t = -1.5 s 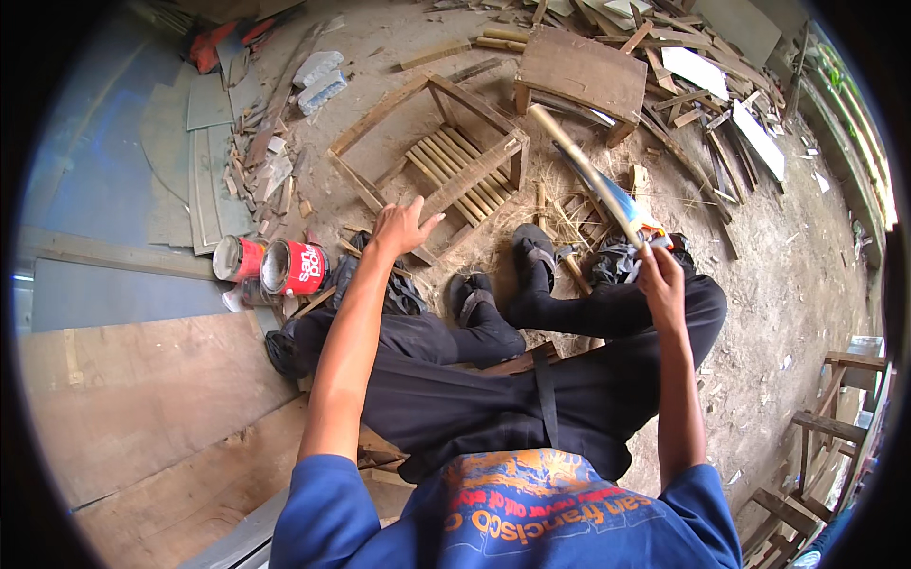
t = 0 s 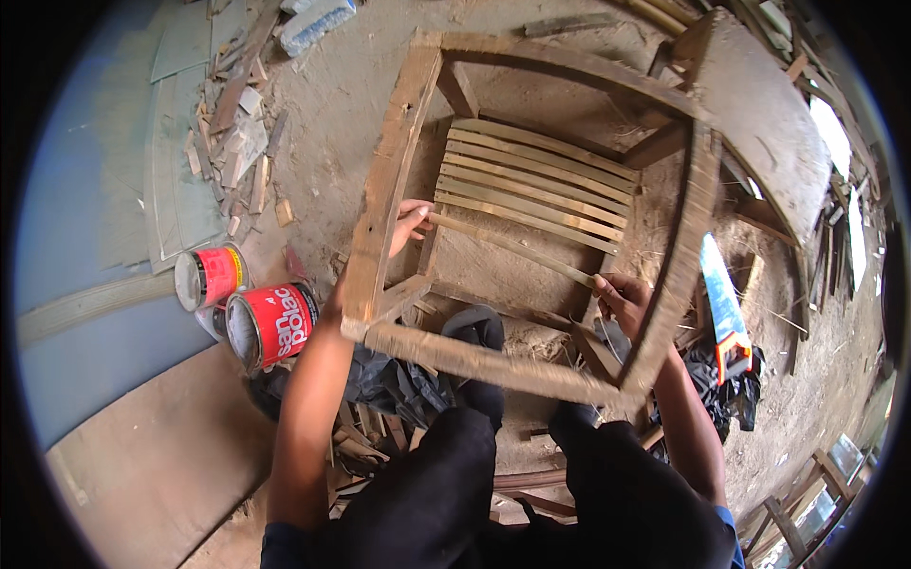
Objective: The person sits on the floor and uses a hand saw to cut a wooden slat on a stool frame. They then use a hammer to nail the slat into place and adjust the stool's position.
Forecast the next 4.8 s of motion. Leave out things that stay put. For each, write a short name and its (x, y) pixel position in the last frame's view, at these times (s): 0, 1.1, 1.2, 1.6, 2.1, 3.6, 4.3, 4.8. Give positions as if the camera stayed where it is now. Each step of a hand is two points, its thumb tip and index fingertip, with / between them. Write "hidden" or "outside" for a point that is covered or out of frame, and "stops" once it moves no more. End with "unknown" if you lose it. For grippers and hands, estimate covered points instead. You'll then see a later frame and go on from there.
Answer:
bamboo slat: (512, 248) (522, 240) stops
right hand: (601, 280)/(598, 298) (616, 271)/(615, 268) stops

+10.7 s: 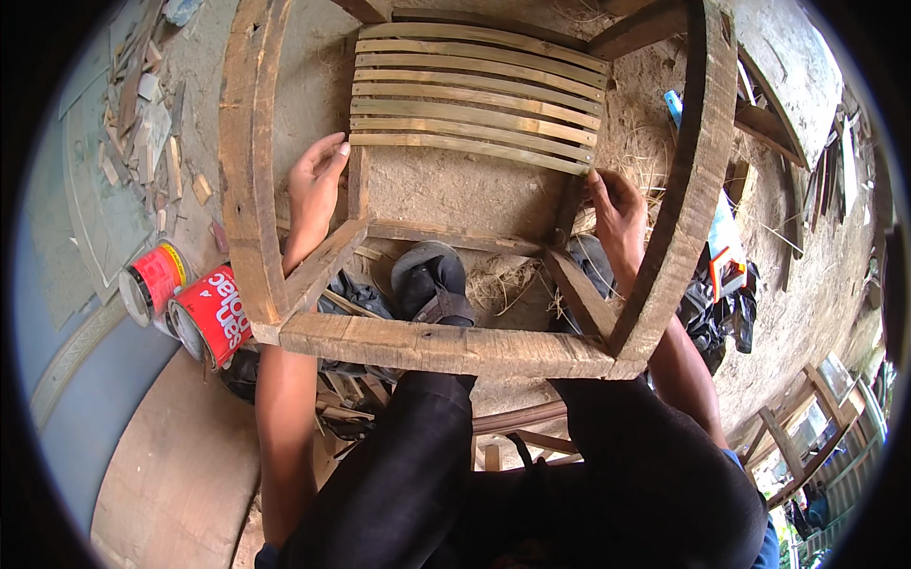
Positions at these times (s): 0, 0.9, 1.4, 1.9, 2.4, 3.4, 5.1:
bamboo slat: (470, 145) (486, 156) stops
claw hammer with wooden handle: hidden (633, 302) (633, 302) (633, 302) (633, 302) (633, 302) (653, 311)
left hand: (345, 145)/(345, 136) (339, 385)/(319, 350) (586, 299)/(560, 246) (597, 302)/(575, 261) (597, 304)/(571, 277) (622, 395)/(645, 395) (556, 228)/(551, 215)
right hand: (591, 175)/(588, 174) (694, 308)/(696, 302) (690, 286)/(691, 280) (668, 293)/(677, 281) (672, 293)/(680, 282) (685, 348)/(684, 334) (642, 325)/(678, 298)

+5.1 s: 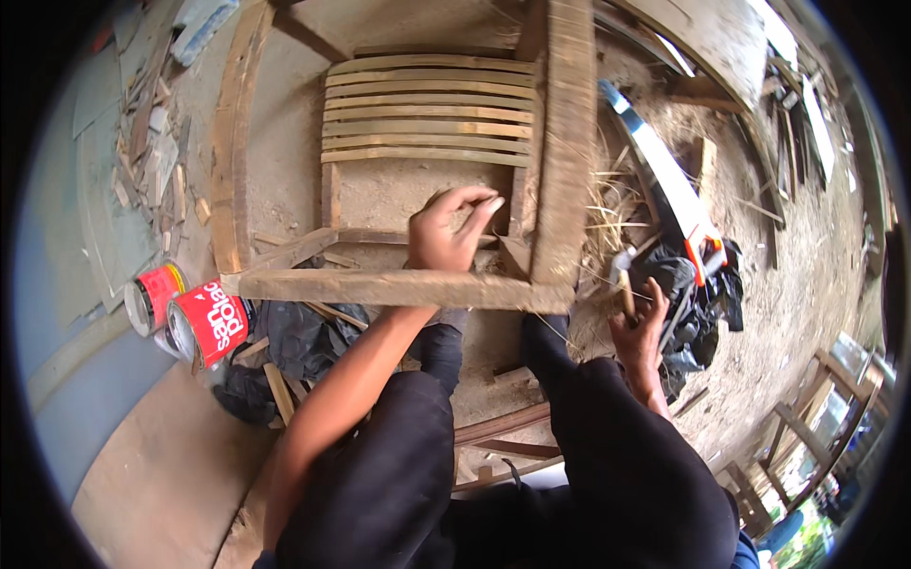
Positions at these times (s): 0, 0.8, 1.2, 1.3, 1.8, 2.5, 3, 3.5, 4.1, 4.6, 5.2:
claw hammer with wooden handle: (628, 294) hidden hidden hidden (605, 193) (689, 174) (607, 190) (572, 194) stops
left hand: (495, 203)/(490, 193) (526, 169)/(527, 161) stops
right hand: (621, 314)/(652, 277) (622, 255)/(629, 245) (623, 245)/(632, 239) (623, 244)/(633, 239) (619, 240)/(625, 233) (683, 204)/(680, 191) (594, 251)/(605, 224) (570, 223)/(578, 208) (567, 224)/(576, 210) (559, 242)/(570, 210) (565, 239)/(573, 216)

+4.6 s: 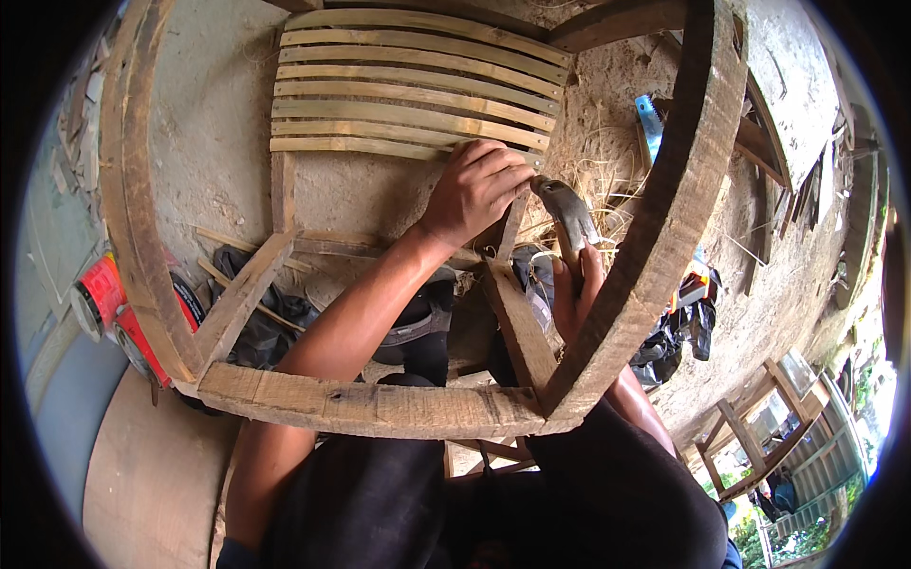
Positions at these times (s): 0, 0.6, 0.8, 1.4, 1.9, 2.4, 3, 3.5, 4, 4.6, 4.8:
claw hammer with wooden handle: (571, 239) (573, 238) (581, 239) (576, 236) (589, 240) (584, 239) (582, 239) (585, 239) (587, 236) (591, 242) (561, 237)
right hand: (551, 283)/(569, 248) (557, 279)/(569, 250) (558, 279)/(570, 245) (558, 272)/(568, 246) (565, 281)/(573, 255) (567, 273)/(574, 239) (566, 272)/(569, 241) (565, 270)/(586, 240) stops

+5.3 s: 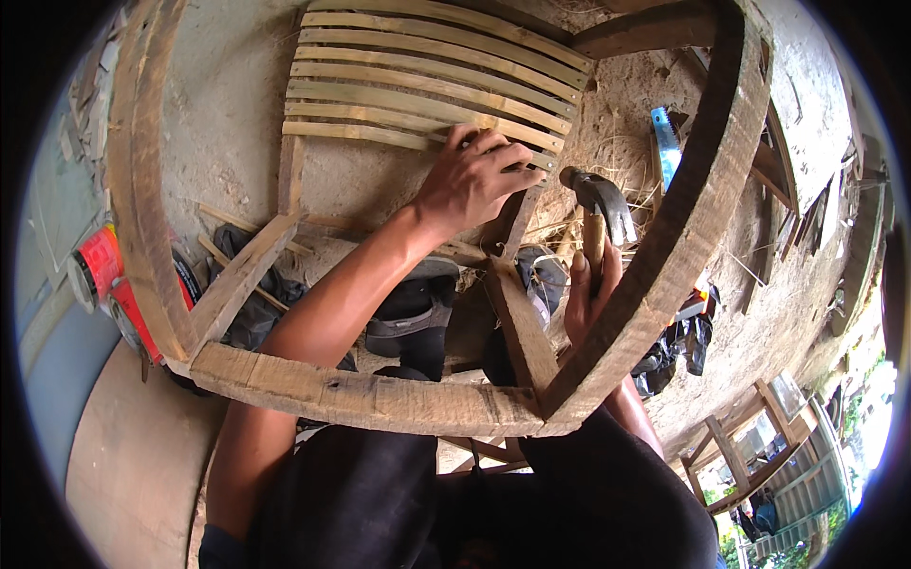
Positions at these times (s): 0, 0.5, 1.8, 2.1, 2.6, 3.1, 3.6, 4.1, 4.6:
claw hammer with wooden handle: (594, 230) (586, 237) (571, 240) (589, 242) (588, 251) (603, 253) (576, 234) (568, 238) (605, 254)
right hand: (578, 259)/(597, 234) (568, 272)/(590, 254) (553, 291)/(564, 261) (561, 291)/(573, 253) (557, 287)/(567, 252) (564, 285)/(575, 250) (568, 275)/(582, 244) (558, 271)/(569, 242) (558, 266)/(569, 243)

